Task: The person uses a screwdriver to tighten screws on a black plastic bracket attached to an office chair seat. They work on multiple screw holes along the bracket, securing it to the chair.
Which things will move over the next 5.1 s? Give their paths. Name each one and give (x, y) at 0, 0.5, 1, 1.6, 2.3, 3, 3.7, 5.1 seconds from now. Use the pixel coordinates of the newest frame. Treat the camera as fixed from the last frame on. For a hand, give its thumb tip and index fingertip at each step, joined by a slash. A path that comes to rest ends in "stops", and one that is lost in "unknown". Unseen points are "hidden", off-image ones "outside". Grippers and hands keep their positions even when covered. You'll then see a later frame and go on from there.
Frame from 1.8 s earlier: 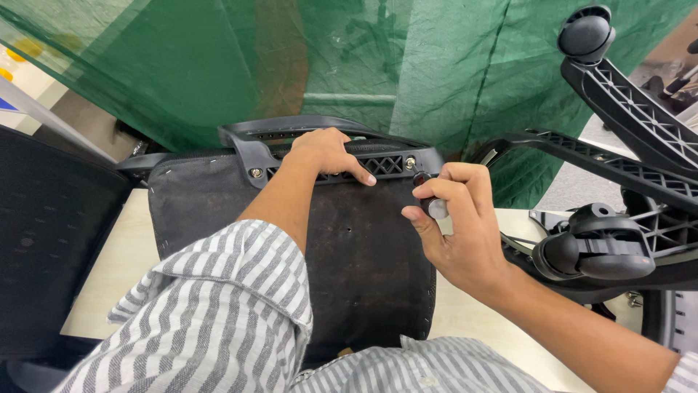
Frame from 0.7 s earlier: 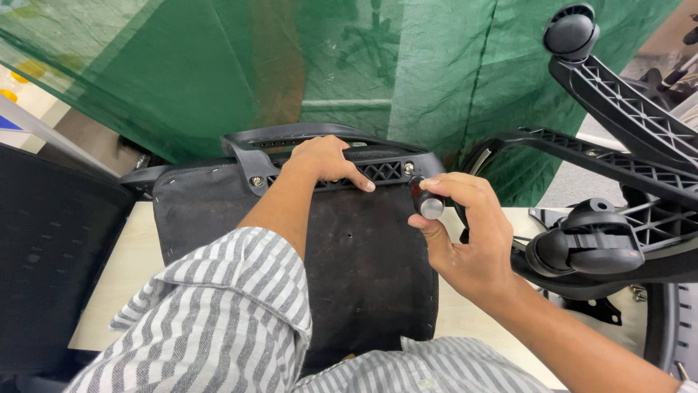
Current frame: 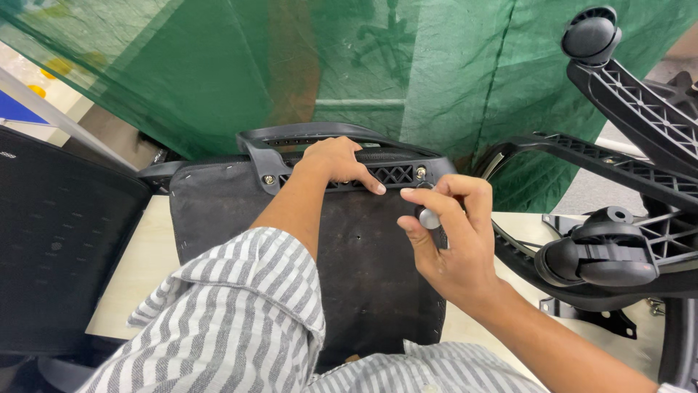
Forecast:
red and black screwdriver: (426, 210) (424, 214) (443, 205) (440, 195) (450, 200) (447, 200) (445, 196) (465, 156)
right hand: (399, 216)/(411, 194) (419, 216)/(414, 196) (418, 208)/(429, 194) (429, 223)/(436, 205) (432, 218)/(472, 191) (425, 202)/(441, 185) (441, 207)/(440, 176) (444, 168)/(466, 138)

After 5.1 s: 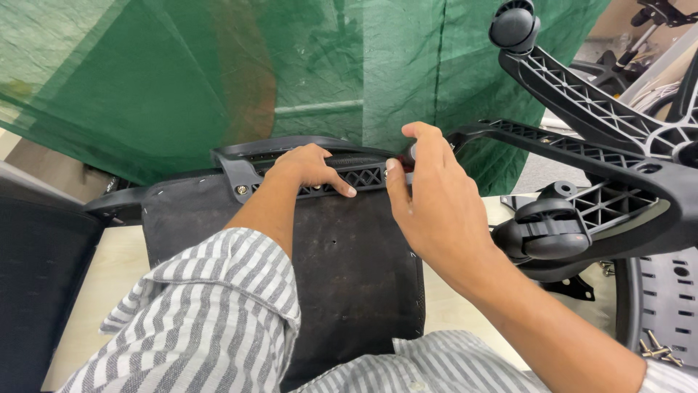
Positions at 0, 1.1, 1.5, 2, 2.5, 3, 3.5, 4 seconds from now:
red and black screwdriver: (412, 154) (348, 188) (362, 175) (354, 186) (352, 206) (401, 201) (419, 207) hidden
black chair seat with plastic bracket: (301, 267) (256, 275) (253, 276) (253, 277) (255, 279) (270, 282) (288, 282) (289, 287)
left hand: (347, 197)/(324, 158) (285, 189)/(246, 156) (285, 190)/(247, 155) (286, 192)/(248, 158) (288, 195)/(252, 161) (309, 205)/(277, 167) (337, 213)/(309, 174) (338, 217)/(309, 177)
right hand: (394, 168)/(412, 136) (352, 170)/(333, 197) (352, 155)/(358, 178) (347, 169)/(344, 181) (335, 177)/(328, 189) (386, 175)/(368, 180) (400, 192)/(386, 199) (392, 209)/(397, 200)

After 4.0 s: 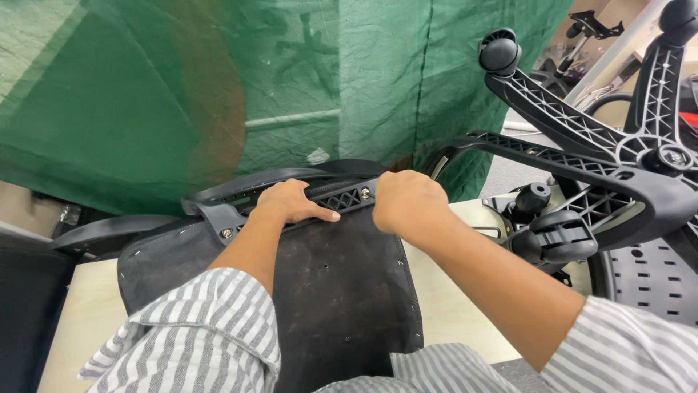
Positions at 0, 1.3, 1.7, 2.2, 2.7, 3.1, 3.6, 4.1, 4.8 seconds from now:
black chair seat with plastic bracket: (288, 295) (279, 299) (275, 298) stops
left hand: (334, 222)/(301, 184) (318, 224)/(286, 187) (308, 223)/(275, 188) stops
right hand: (390, 209)/(394, 201) (338, 157)/(368, 165) (340, 173)/(350, 152) (331, 182)/(359, 174) (343, 187)/(346, 173) (339, 196)/(364, 181) (351, 186)/(356, 163) (339, 177)/(365, 174) (360, 193)/(340, 185)

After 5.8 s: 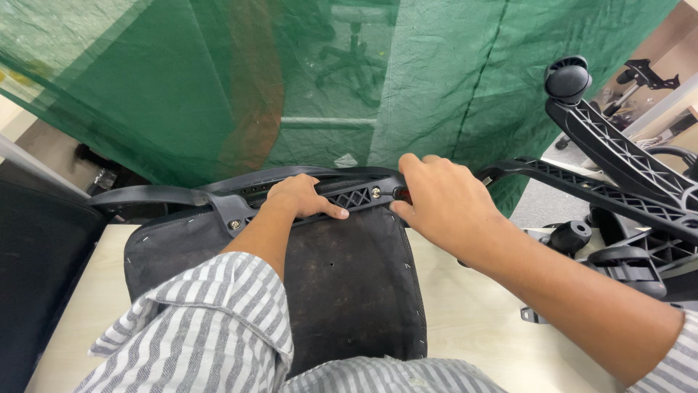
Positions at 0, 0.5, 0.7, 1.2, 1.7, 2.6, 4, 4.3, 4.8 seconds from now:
right hand: (397, 206)/(416, 183) (399, 196)/(408, 176) (397, 200)/(395, 180) (390, 189)/(405, 176) (406, 208)/(391, 191) (404, 196)/(405, 189) (390, 197)/(407, 188) (393, 204)/(395, 190) (404, 199)/(419, 195)

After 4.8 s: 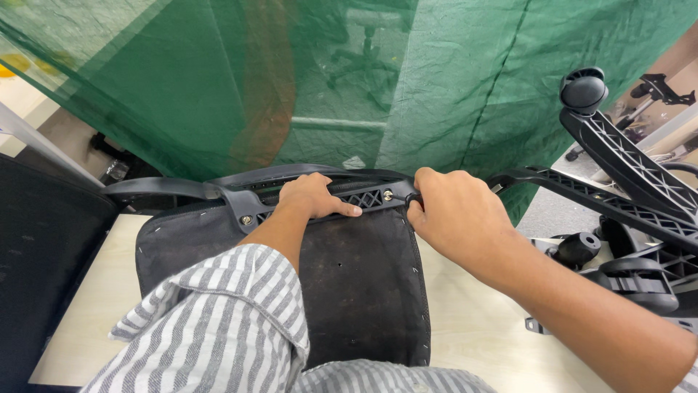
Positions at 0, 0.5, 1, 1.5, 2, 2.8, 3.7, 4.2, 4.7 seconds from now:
red and black screwdriver: (414, 200) (418, 195) (417, 195) (410, 203) (414, 198) (403, 196) (430, 223) (405, 206) (402, 200)
right hand: (416, 203)/(432, 199) (406, 191)/(437, 197) (416, 193)/(433, 168) (398, 208)/(418, 198) (404, 200)/(423, 185) (395, 212)/(397, 180) (413, 231)/(426, 210) (388, 208)/(400, 198) (390, 199)/(400, 198)

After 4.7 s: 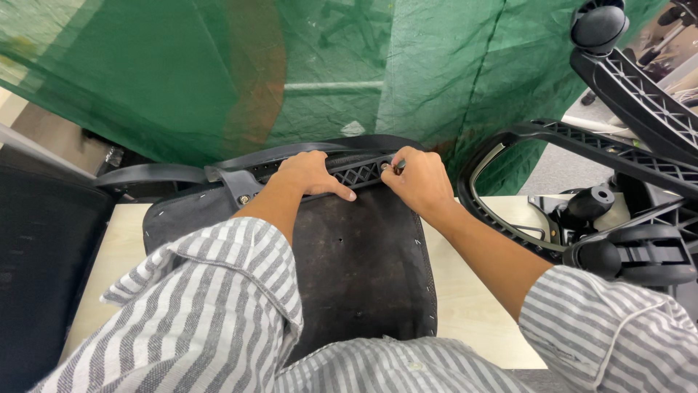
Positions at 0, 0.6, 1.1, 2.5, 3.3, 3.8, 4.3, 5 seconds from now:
red and black screwdriver: (398, 168) (417, 179) (432, 190) (476, 277) (561, 357) (548, 360) (528, 352) (519, 325)
black chair seat with plastic bracket: (304, 267) (310, 263) (316, 260) (332, 265) stops
metal screw: (385, 167) (403, 177) (418, 189) (424, 229) (523, 282) (517, 290) (500, 290) hidden
left hand: (349, 201)/(321, 168) (363, 193)/(335, 166) (364, 205)/(336, 167) (420, 233)/(416, 234) (516, 280)/(508, 287) (511, 288)/(503, 290) (499, 288)/(488, 297) (445, 252)/(450, 254)
right hand: (385, 168)/(397, 166) (406, 184)/(410, 177) (419, 195)/(426, 189) (428, 225)/(436, 235) (526, 284)/(523, 288) (524, 289)/(522, 292) (502, 288)/(501, 292) (503, 269)/(508, 281)

